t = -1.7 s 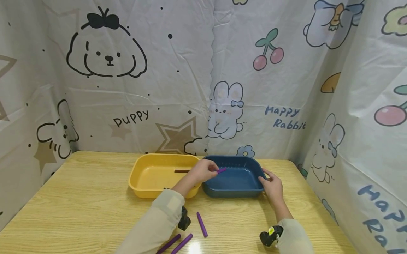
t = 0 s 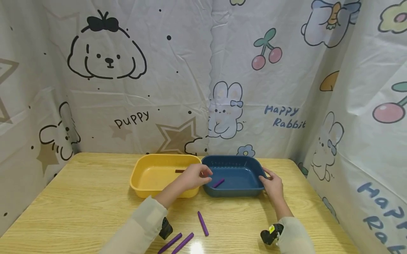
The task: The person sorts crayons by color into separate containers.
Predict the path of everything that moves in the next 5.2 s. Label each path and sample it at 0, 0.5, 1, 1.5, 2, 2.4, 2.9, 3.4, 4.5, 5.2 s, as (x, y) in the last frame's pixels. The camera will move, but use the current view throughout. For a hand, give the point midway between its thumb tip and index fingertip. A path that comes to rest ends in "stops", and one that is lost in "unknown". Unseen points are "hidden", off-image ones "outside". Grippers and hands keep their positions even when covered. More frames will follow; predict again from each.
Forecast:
purple crayon: (170, 243) (170, 243) (170, 243) (170, 243) (170, 243) (172, 240) (172, 233) (174, 220) (189, 185) (198, 173)
left hand: (211, 177) (203, 187) (191, 202) (184, 226) (178, 238) (177, 237) (173, 232) (176, 221) (190, 186) (199, 175)

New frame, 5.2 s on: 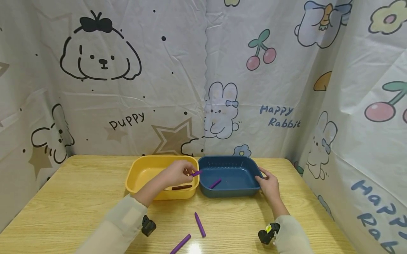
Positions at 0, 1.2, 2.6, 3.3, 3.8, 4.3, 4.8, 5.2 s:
purple crayon: (195, 174) (201, 169) (206, 167) (206, 180) stops
left hand: (195, 176) (202, 170) (206, 169) (210, 166) (208, 167) (205, 172) (199, 178) (197, 186)

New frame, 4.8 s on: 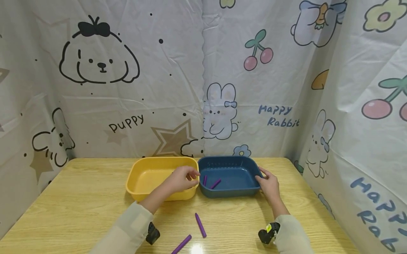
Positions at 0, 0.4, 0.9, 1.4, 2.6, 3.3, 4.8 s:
purple crayon: (181, 245) (181, 245) (181, 245) (181, 245) (183, 243) (183, 240) (188, 198)
left hand: (199, 179) (197, 186) (194, 196) (189, 214) (188, 242) (186, 240) (191, 197)

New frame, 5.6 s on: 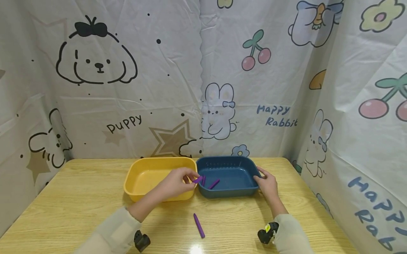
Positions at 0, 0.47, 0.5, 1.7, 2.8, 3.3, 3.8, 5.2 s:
purple crayon: (196, 181) (199, 175) (200, 174) (205, 169) (211, 182) stops
left hand: (197, 181) (201, 174) (201, 174) (207, 169) (208, 162) (208, 163) (206, 165) (204, 185)

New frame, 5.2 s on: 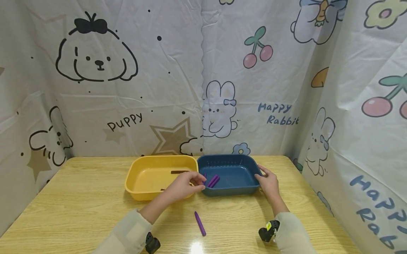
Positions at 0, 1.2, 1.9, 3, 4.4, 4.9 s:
purple crayon: (200, 224) (200, 224) (200, 225) (203, 221) (211, 194) (209, 176)
left hand: (205, 183) (205, 213) (202, 224) (202, 219) (209, 194) (207, 178)

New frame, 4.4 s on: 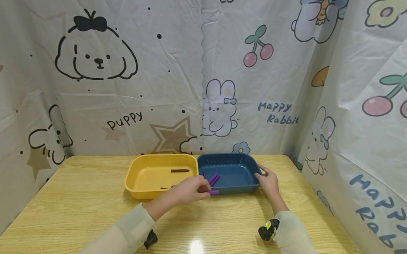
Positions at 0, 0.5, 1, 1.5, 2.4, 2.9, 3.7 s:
purple crayon: (211, 193) (209, 175) (208, 168) (208, 164) (208, 158) (208, 166) (208, 166)
left hand: (209, 193) (207, 177) (207, 170) (207, 166) (208, 161) (208, 158) (203, 156)

